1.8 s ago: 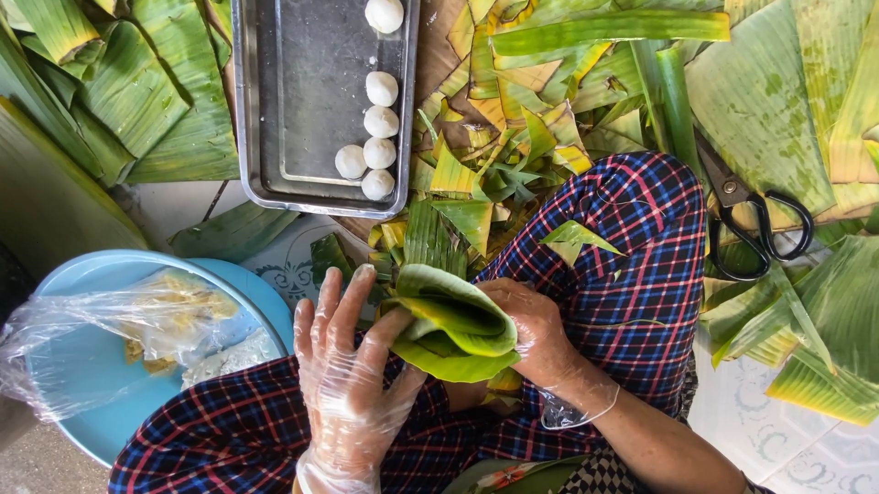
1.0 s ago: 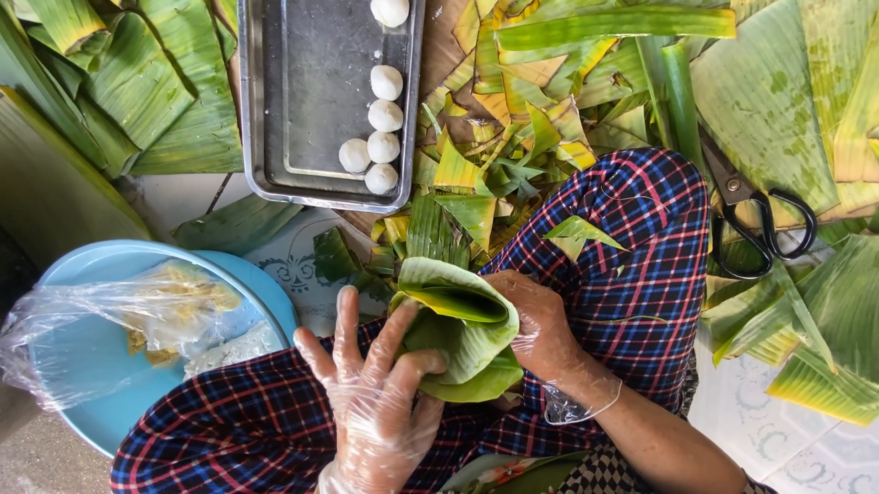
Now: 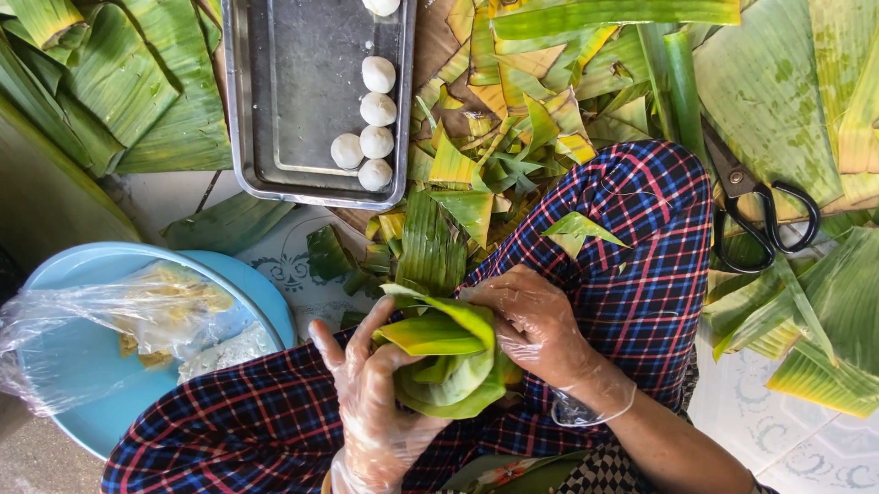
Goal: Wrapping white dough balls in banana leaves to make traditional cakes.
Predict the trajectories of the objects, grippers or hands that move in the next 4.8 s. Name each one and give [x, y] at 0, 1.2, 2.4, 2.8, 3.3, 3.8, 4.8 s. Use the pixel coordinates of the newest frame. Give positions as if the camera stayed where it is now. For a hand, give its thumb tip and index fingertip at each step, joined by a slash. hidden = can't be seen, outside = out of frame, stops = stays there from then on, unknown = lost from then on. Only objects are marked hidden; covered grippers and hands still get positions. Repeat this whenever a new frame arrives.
folded banana leaf wrapper: [446, 353] [464, 254] [543, 141] [537, 148] [534, 141] [489, 153] [454, 182]
white dough ball: [382, 4] [382, 4] [304, 142] [310, 117] hidden hidden hidden
left hand: [465, 375]/[416, 354] [481, 319]/[488, 269] [303, 147]/[304, 122] [304, 140]/[308, 96] [307, 149]/[324, 100] [304, 146]/[313, 116] [310, 143]/[317, 107]
right hand: [473, 324]/[465, 299] [497, 207]/[481, 180] [583, 53]/[557, 33] [573, 58]/[547, 41] [569, 52]/[538, 34] [516, 72]/[492, 65] [476, 112]/[449, 107]

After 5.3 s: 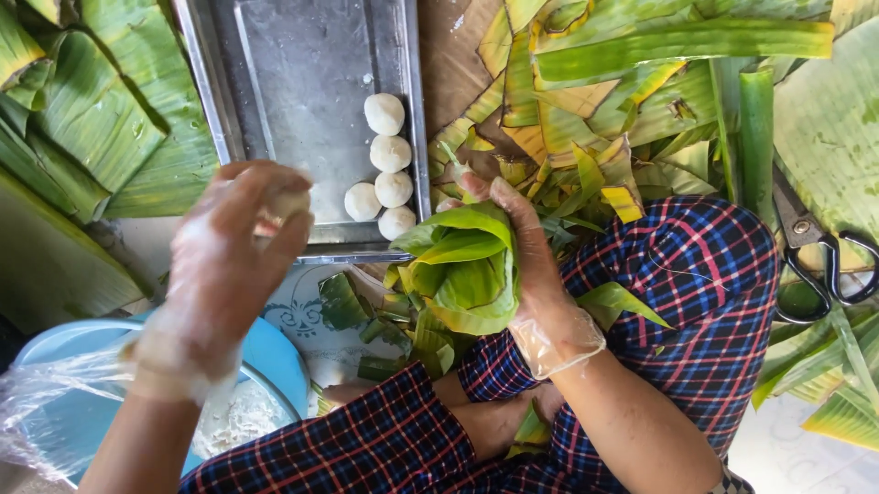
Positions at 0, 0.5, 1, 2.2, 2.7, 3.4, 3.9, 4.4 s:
folded banana leaf wrapper: [464, 266] [451, 282] [406, 323] [437, 425] [492, 410] [435, 339] [427, 333] [473, 313]
white dough ball: [287, 204] [474, 268] hidden hidden [469, 345] hidden hidden hidden
left hand: [311, 224]/[308, 193] [401, 312]/[408, 295] [388, 320]/[369, 290] [405, 398]/[442, 359] [447, 358]/[481, 318] [478, 380]/[463, 367] [447, 360]/[428, 367] [465, 341]/[425, 285]
right hand: [492, 187]/[464, 183] [487, 204]/[450, 189] [481, 283]/[464, 241] [418, 350]/[405, 330] [450, 346]/[440, 298] [434, 339]/[466, 283] [457, 379]/[425, 291] [453, 311]/[476, 276]

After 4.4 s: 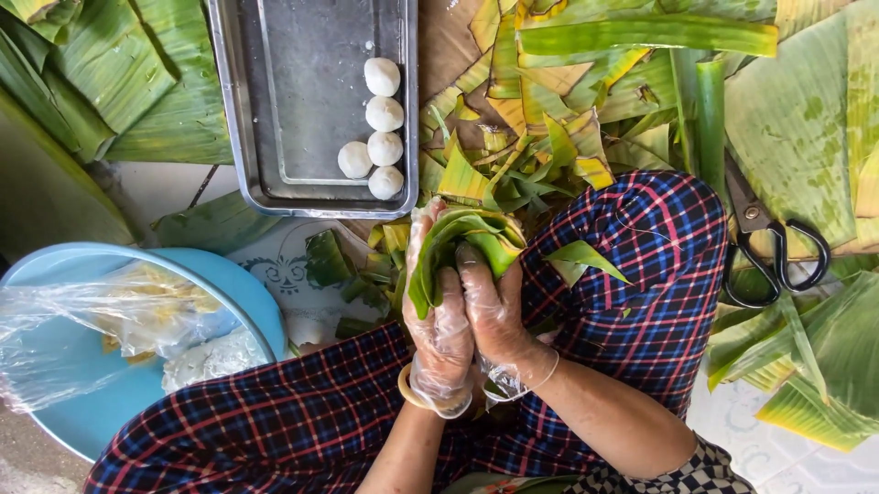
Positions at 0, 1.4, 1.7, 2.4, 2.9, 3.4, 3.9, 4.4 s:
folded banana leaf wrapper: [460, 250] [453, 240] [427, 239] [422, 261] [435, 253] [455, 279] [465, 298] [478, 292]
left hand: [450, 264]/[419, 212] [430, 256]/[394, 202] [421, 252]/[396, 204] [418, 264]/[409, 218] [437, 285]/[432, 212] [449, 286]/[444, 212] [452, 290]/[473, 223] [461, 296]/[481, 234]
right hand: [443, 253]/[467, 223] [445, 269]/[453, 224] [426, 248]/[418, 212] [443, 287]/[435, 285] [464, 289]/[448, 266] [459, 291]/[457, 264] [459, 327]/[451, 267] [489, 307]/[476, 261]

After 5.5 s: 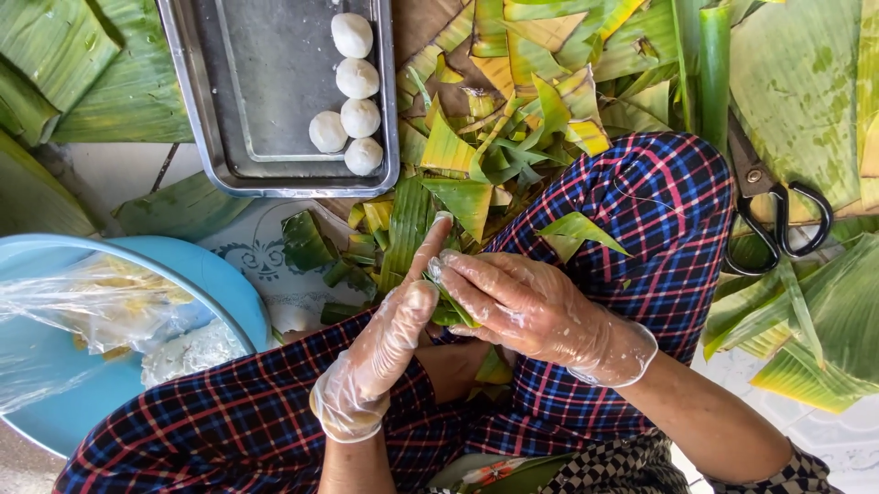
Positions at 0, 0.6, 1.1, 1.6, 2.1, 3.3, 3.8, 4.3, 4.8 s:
folded banana leaf wrapper: [448, 295] [505, 238] [443, 261] [445, 256] [454, 251] [437, 245] [458, 250] [458, 244] [448, 229]
left hand: [405, 282]/[448, 226] [448, 282]/[474, 307] [465, 282]/[410, 221] [464, 266]/[415, 214] [472, 289]/[435, 224] [448, 282]/[427, 232] [444, 273]/[461, 216] [502, 290]/[448, 268] [405, 250]/[422, 196]
right hand: [459, 315]/[445, 277] [526, 220]/[513, 195] [468, 295]/[457, 249] [448, 277]/[444, 238] [463, 295]/[481, 184] [477, 260]/[463, 237] [466, 277]/[466, 237] [464, 262]/[462, 247] [443, 283]/[448, 239]

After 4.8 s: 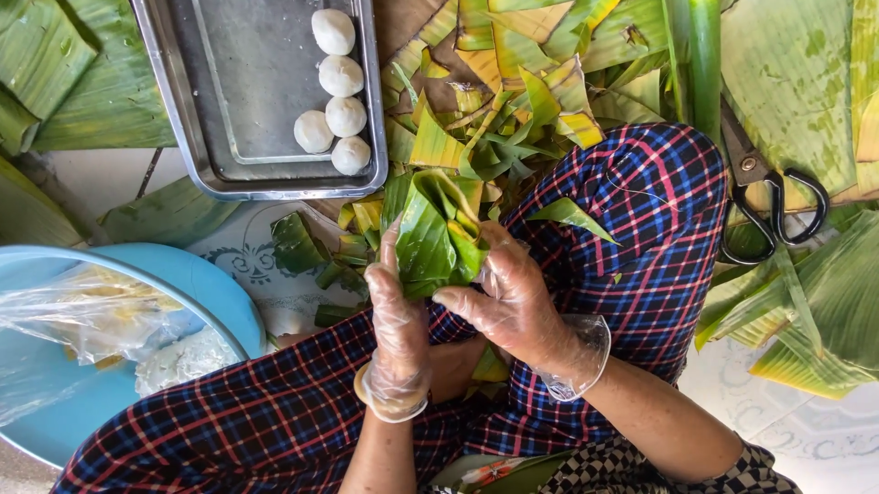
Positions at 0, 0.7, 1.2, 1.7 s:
folded banana leaf wrapper: [437, 236] [451, 245] [432, 267] [435, 267]
left hand: [391, 261]/[409, 201] [498, 296]/[447, 274] [413, 267]/[434, 237] [429, 298]/[436, 243]
right hand: [433, 293]/[436, 247] [458, 262]/[459, 255] [447, 279]/[442, 270] [450, 332]/[435, 274]

